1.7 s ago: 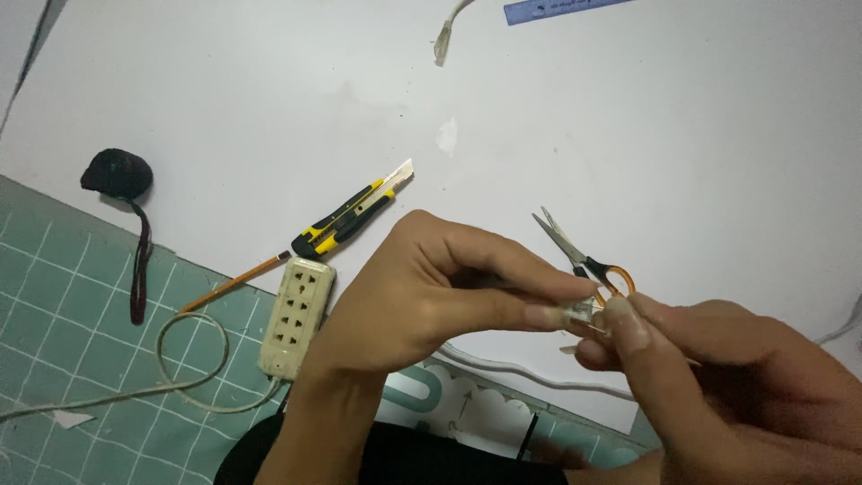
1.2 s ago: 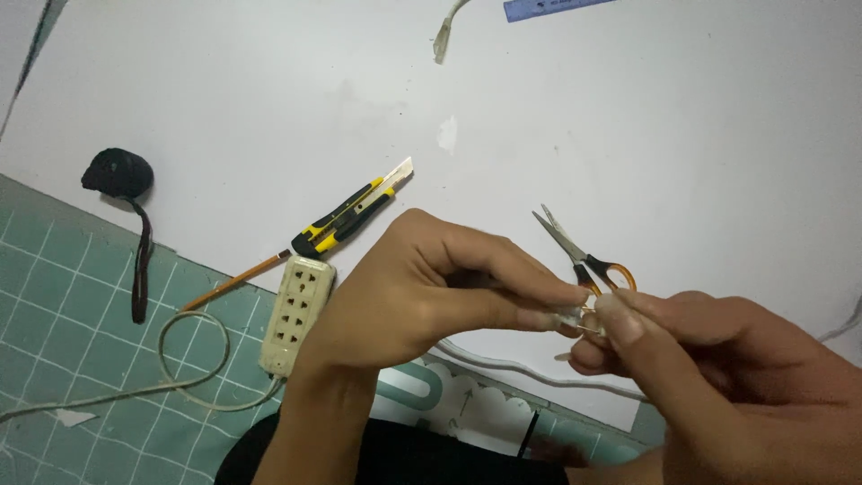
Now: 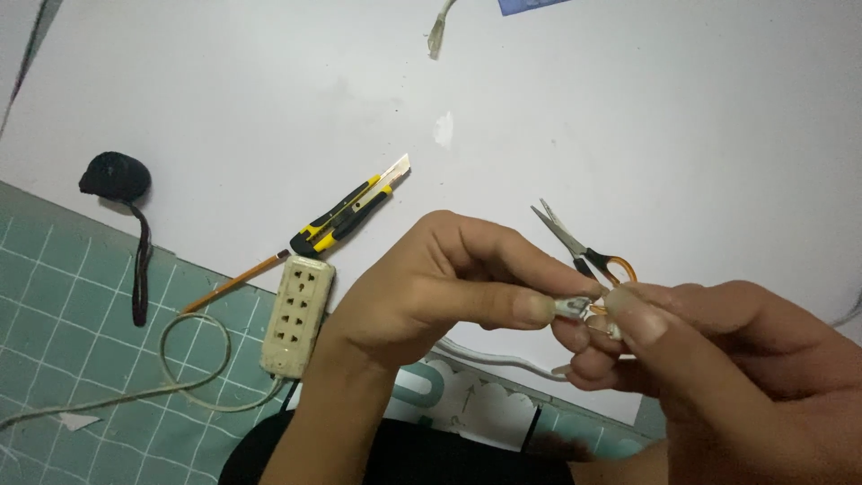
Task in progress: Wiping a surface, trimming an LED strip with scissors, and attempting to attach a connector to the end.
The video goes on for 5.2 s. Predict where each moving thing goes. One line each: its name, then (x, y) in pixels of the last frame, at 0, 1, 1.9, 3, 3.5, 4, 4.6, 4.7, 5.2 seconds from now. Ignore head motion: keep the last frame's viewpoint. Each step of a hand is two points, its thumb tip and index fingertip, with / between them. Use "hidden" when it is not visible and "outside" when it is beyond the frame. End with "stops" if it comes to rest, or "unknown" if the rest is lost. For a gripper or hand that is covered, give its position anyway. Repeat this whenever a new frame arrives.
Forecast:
small two-pin connector: (609, 321) (605, 319) (600, 320) (596, 321) (590, 322) (591, 311) (585, 302) stops
left hand: (533, 315)/(565, 286) (536, 318)/(558, 286) (534, 316)/(556, 289) (530, 314)/(555, 287) (528, 317)/(553, 284) (535, 313)/(561, 285) (545, 312)/(568, 283) stops
right hand: (640, 324)/(628, 324) (636, 317)/(639, 315) (629, 321)/(633, 320) (623, 322)/(630, 323) (607, 341)/(624, 337) (600, 326)/(615, 325) (612, 310)/(625, 311) (608, 309)/(620, 309) (617, 315)/(622, 314)

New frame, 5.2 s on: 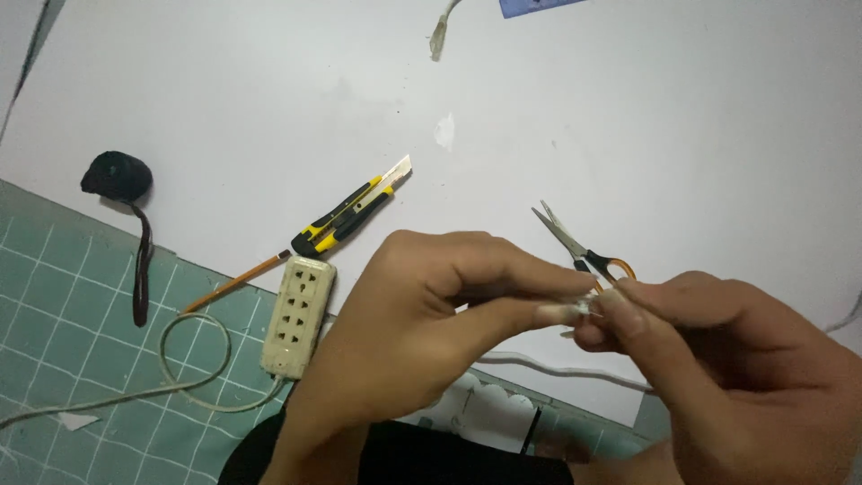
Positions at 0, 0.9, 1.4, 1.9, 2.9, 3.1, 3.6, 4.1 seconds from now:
small two-pin connector: (594, 303) (606, 316) (595, 336) (589, 334) (585, 335) (584, 333) (584, 335) (601, 310)
left hand: (557, 317)/(581, 287) (547, 320)/(558, 286) (535, 329)/(535, 299) (532, 328)/(529, 301) (524, 326)/(527, 295) (523, 326)/(528, 295) (521, 327)/(526, 297) (532, 330)/(536, 301)
right hand: (624, 318)/(629, 316) (654, 318)/(629, 296) (643, 352)/(627, 322) (642, 354)/(622, 331) (631, 347)/(599, 341) (632, 348)/(613, 335) (631, 350)/(614, 334) (637, 304)/(626, 294)

